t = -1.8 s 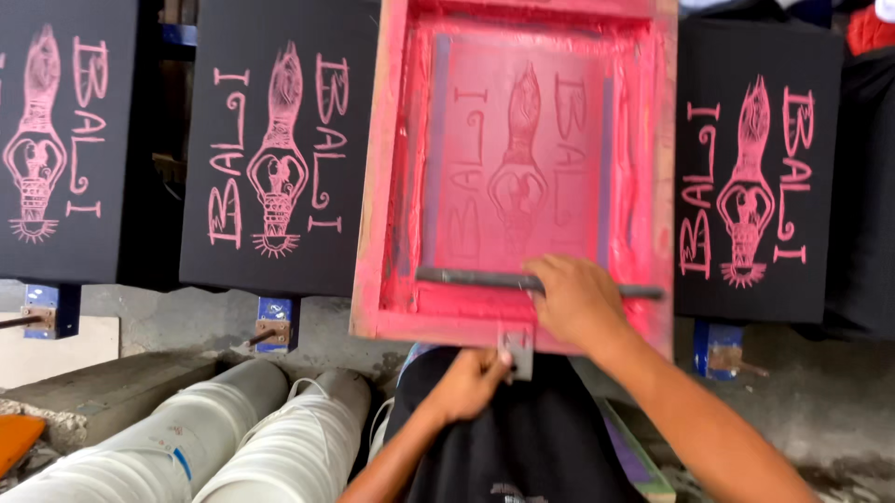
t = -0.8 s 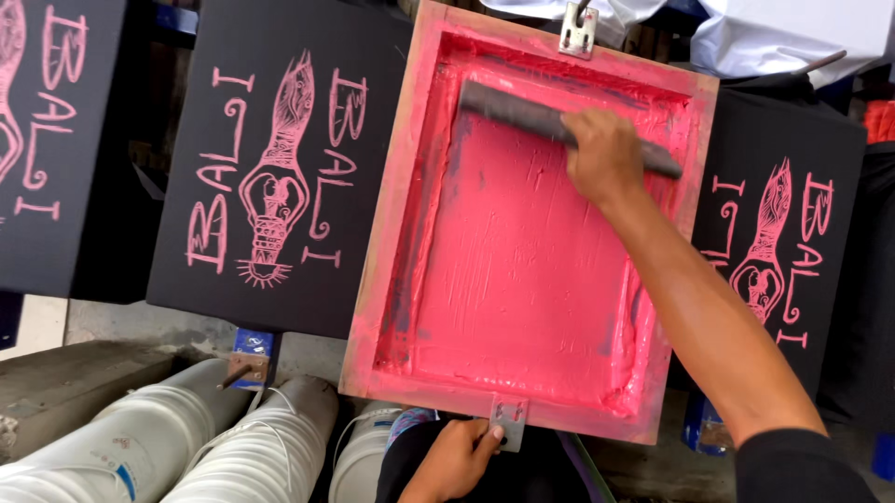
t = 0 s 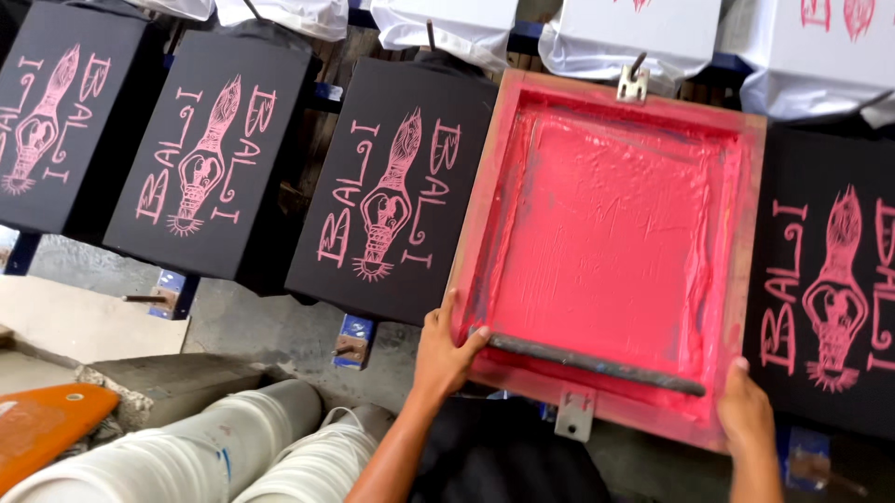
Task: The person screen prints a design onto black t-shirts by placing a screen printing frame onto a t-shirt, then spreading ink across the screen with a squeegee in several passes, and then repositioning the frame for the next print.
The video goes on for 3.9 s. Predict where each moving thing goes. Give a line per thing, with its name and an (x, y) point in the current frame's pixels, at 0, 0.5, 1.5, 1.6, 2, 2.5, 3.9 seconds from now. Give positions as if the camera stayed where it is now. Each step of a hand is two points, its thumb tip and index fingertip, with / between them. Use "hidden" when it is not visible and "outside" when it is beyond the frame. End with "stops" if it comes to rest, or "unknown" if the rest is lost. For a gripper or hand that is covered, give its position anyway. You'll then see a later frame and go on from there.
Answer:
pink-inked wooden screen printing frame: (611, 251) (596, 257) (572, 219) (570, 220) (574, 217) (574, 217) (564, 233)
dark-handled squeegee: (593, 363) (595, 367) (552, 332) (549, 334) (536, 326) (613, 92) (582, 350)
left hand: (483, 331)/(449, 289) (471, 333)/(443, 298) (455, 306)/(432, 271) (453, 307)/(431, 271) (465, 323)/(438, 284) (520, 109)/(539, 84) (538, 411)/(524, 437)
right hand: (743, 356)/(736, 371) (765, 376)/(757, 400) (702, 361)/(691, 371) (699, 361)/(694, 375) (596, 356)/(628, 328) (652, 129)/(697, 105) (571, 365)/(567, 343)

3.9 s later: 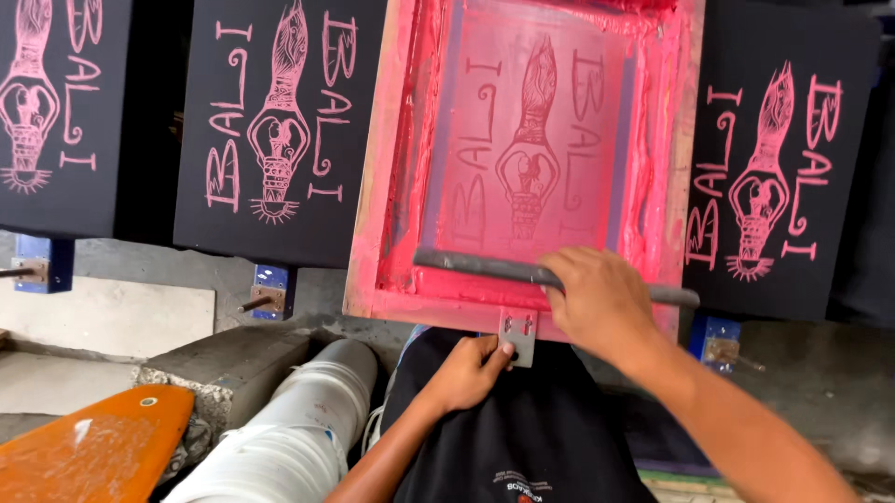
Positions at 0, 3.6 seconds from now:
pink-inked wooden screen printing frame: (529, 142) (508, 155)
dark-handled squeegee: (557, 277) (497, 267)
left hand: (512, 344)/(499, 371) (370, 246)/(347, 215)
right hand: (546, 294)/(540, 271) (638, 264)/(636, 266)

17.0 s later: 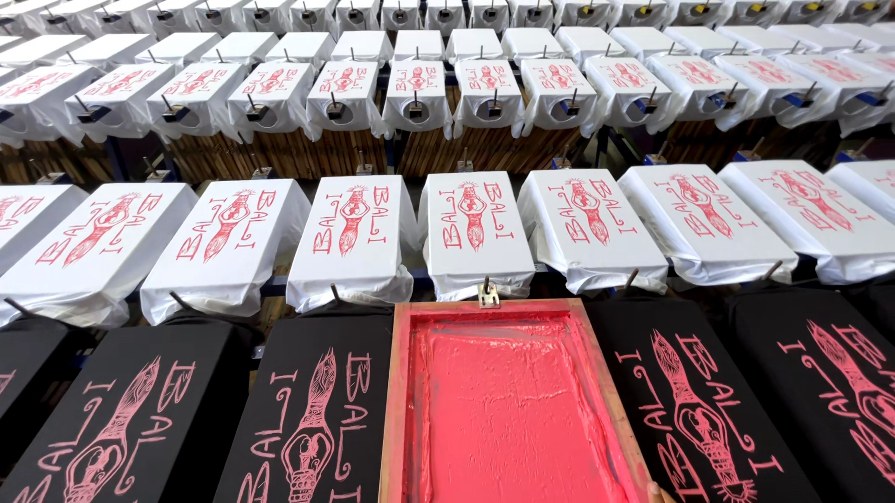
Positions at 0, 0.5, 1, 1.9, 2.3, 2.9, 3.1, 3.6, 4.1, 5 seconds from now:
pink-inked wooden screen printing frame: hidden hidden (515, 428) (508, 394) (509, 403) (509, 403) (509, 403) (509, 403) (508, 408) (515, 419)
dark-handled squeegee: hidden hidden hidden outside (524, 500) (504, 296) (517, 363) (542, 499) (540, 490) (502, 334)

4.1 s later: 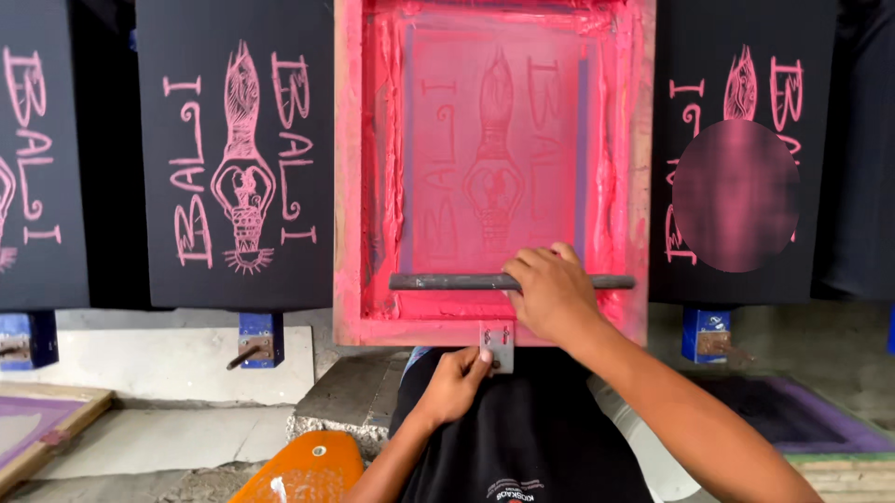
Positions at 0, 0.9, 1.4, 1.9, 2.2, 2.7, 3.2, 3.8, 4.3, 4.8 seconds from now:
pink-inked wooden screen printing frame: (494, 161) (500, 174) (499, 165) (495, 172) (496, 178) (495, 188) (501, 191) (503, 194) (501, 186) (505, 179)
dark-handled squeegee: (512, 282) (502, 58) (497, 301) (502, 308) (503, 309) (510, 307) (504, 308) stops
left hand: (489, 353)/(476, 379) (491, 366)/(471, 391) (360, 301)/(315, 277) (376, 307)/(338, 276) (379, 310)/(340, 277) (380, 268)/(336, 246) (377, 307)/(334, 276) (375, 301)/(333, 270) (369, 299)/(334, 271) (369, 296)/(328, 270)
right hand: (505, 298)/(507, 281) (497, 75)/(492, 56) (494, 309)/(490, 301) (729, 255)/(668, 185) (724, 180)/(692, 134) (686, 100)/(676, 78) (641, 8)/outside outside outside outside

